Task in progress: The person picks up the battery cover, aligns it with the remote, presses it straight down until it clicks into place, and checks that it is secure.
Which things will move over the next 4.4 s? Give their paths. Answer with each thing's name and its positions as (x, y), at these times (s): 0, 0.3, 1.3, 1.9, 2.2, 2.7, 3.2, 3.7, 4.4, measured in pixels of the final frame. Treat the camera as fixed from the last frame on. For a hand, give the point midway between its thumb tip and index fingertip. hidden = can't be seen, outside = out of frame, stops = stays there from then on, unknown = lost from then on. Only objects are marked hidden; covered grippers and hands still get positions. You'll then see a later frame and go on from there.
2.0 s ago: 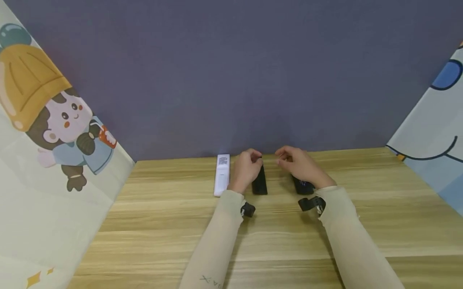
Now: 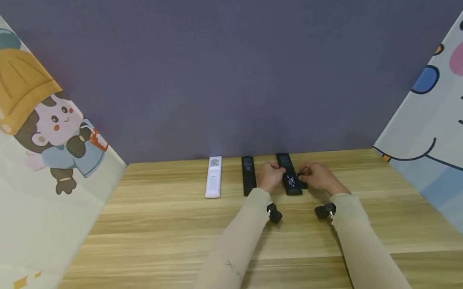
black battery cover: (302, 181) (302, 181) (302, 181) (303, 182) (304, 182) (307, 179) (309, 176) (308, 173) (307, 171)
right hand: (302, 174) (302, 175) (302, 176) (303, 176) (306, 175) (312, 170) (313, 167) (313, 163) (312, 161)

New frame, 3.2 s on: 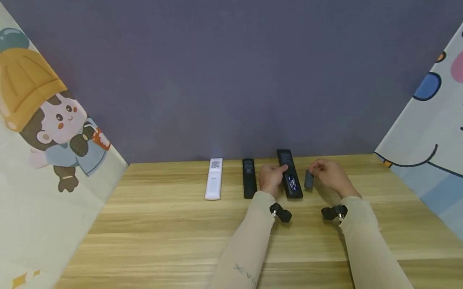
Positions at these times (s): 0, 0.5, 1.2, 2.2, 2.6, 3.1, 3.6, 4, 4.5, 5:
black battery cover: (309, 180) (308, 176) (307, 175) (309, 170) (307, 172) (300, 175) (295, 179) stops
right hand: (314, 171) (313, 166) (313, 165) (313, 161) (310, 162) (305, 165) (300, 169) (299, 171) stops

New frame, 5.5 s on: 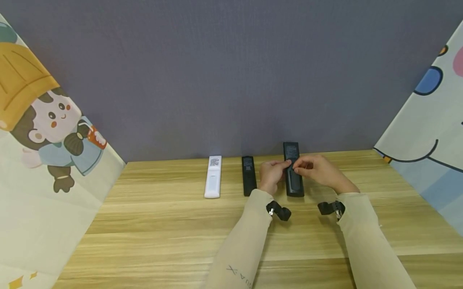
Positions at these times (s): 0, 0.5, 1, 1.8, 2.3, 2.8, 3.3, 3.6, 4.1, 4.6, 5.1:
left hand: (293, 162) (292, 162) (292, 162) (293, 167) (293, 168) (293, 169) (290, 170) (288, 170) stops

